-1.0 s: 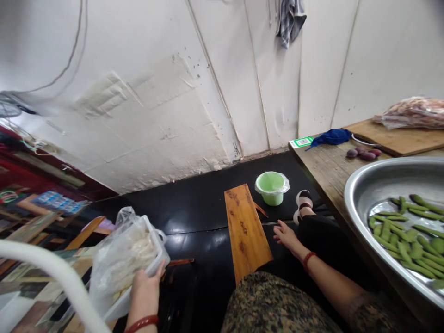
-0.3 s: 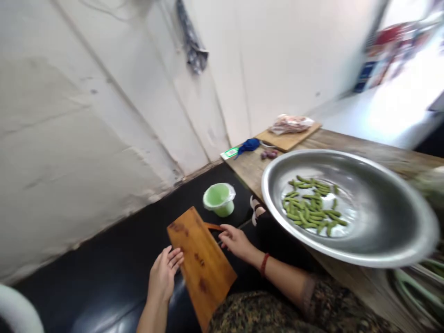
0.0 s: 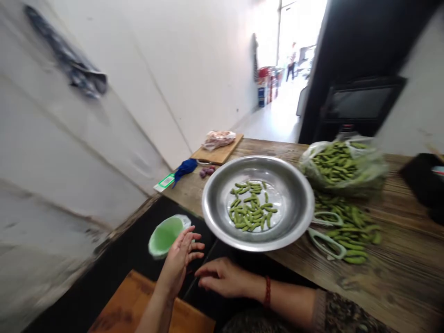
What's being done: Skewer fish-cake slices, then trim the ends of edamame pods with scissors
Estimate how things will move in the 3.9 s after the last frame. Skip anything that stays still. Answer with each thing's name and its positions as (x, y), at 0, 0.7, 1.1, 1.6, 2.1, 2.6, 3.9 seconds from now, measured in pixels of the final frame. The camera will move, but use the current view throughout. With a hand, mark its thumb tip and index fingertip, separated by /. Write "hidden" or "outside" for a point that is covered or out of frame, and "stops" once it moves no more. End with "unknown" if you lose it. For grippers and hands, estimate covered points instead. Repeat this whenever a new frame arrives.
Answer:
steel basin with edamame pods: (258, 202) (248, 159) (253, 146) (250, 146) stops
scissors with pale green handles: (321, 235) (321, 235) (321, 235) (321, 235) (318, 210) (324, 205) (338, 188)
left hand: (192, 233)/(194, 228) (228, 180)/(229, 177) (243, 162)/(244, 163) (282, 174)/(278, 175) (293, 175)/(292, 175) (295, 179)/(295, 180) (297, 197)/(304, 198)
right hand: (201, 284)/(191, 281) (323, 217)/(305, 211) (328, 204)/(316, 200) (315, 235)/(305, 221) (317, 226)/(311, 213) (326, 223)/(319, 210) (326, 197)/(318, 185)

